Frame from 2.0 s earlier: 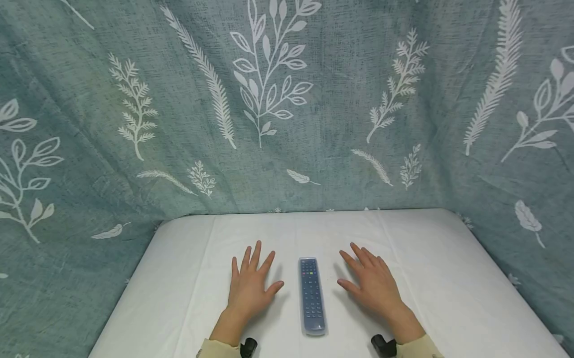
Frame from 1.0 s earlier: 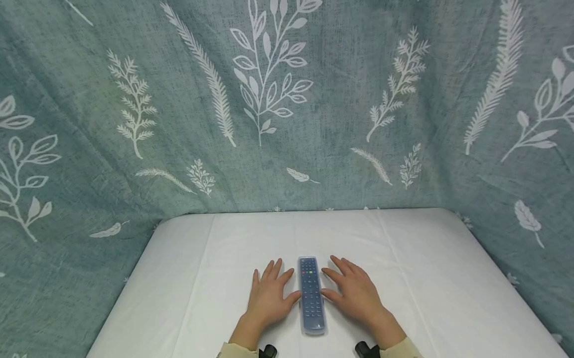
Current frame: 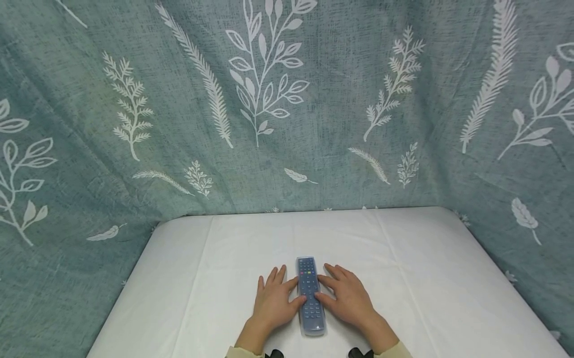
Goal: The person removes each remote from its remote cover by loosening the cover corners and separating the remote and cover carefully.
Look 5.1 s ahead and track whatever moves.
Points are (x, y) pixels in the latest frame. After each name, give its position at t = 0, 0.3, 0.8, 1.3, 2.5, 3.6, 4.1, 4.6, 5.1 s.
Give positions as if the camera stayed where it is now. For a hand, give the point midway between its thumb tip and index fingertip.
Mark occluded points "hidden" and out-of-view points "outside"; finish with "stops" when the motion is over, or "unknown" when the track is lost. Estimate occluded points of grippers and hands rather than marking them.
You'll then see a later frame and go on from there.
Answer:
black remote control: (310, 294) (309, 294) (309, 289) (308, 280) (307, 268) (309, 264) (309, 263) (309, 262) (307, 268)
translucent silicone remote cover: (310, 295) (309, 295) (309, 290) (308, 281) (307, 269) (309, 265) (309, 263) (309, 262) (307, 268)
right hand: (322, 281) (321, 280) (320, 275) (320, 268) (319, 259) (319, 257) (321, 257) (320, 259) (319, 263)

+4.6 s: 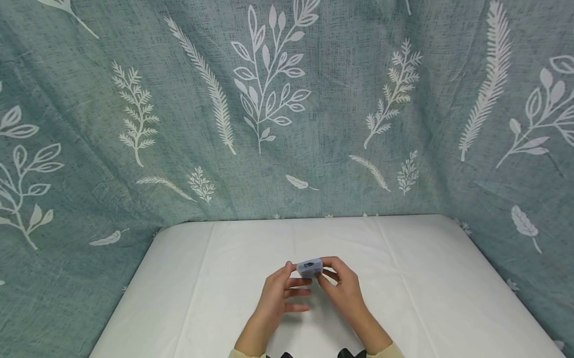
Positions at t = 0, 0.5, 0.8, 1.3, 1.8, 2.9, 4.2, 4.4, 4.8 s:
translucent silicone remote cover: (310, 268) (308, 274) (309, 277) (310, 280) stops
right hand: (321, 265) (320, 270) (319, 271) (320, 272) (323, 269) (320, 243) (314, 253) stops

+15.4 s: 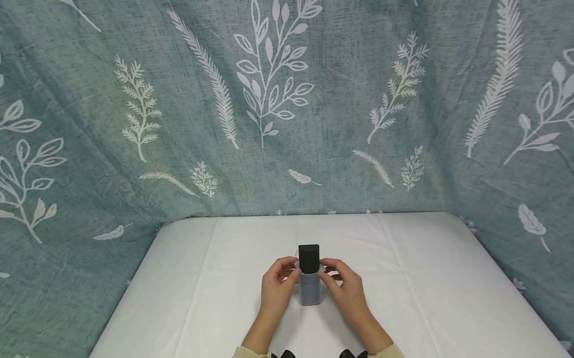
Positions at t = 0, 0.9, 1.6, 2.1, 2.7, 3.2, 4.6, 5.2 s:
left hand: (306, 262) (304, 259) (303, 263) (303, 266) (301, 272) (302, 274) (299, 282) (303, 275)
right hand: (324, 264) (324, 263) (325, 266) (324, 268) (325, 273) (324, 276) (323, 281) (323, 281)

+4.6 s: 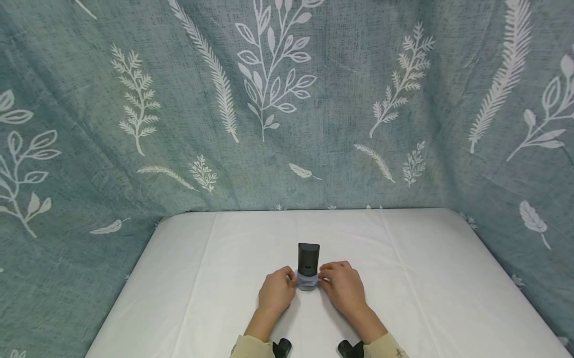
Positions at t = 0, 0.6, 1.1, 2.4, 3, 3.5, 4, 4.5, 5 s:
black remote control: (308, 266) (309, 263) (306, 263) (309, 257) (314, 263) (319, 266) (321, 266) stops
translucent silicone remote cover: (307, 281) (307, 280) (306, 280) (297, 275) (292, 267) stops
left hand: (300, 277) (304, 270) (307, 271) (307, 270) (300, 265) (303, 268) (297, 254) (291, 249) (291, 253)
right hand: (324, 276) (323, 276) (323, 273) (327, 260) (334, 246) (339, 255) (345, 258) stops

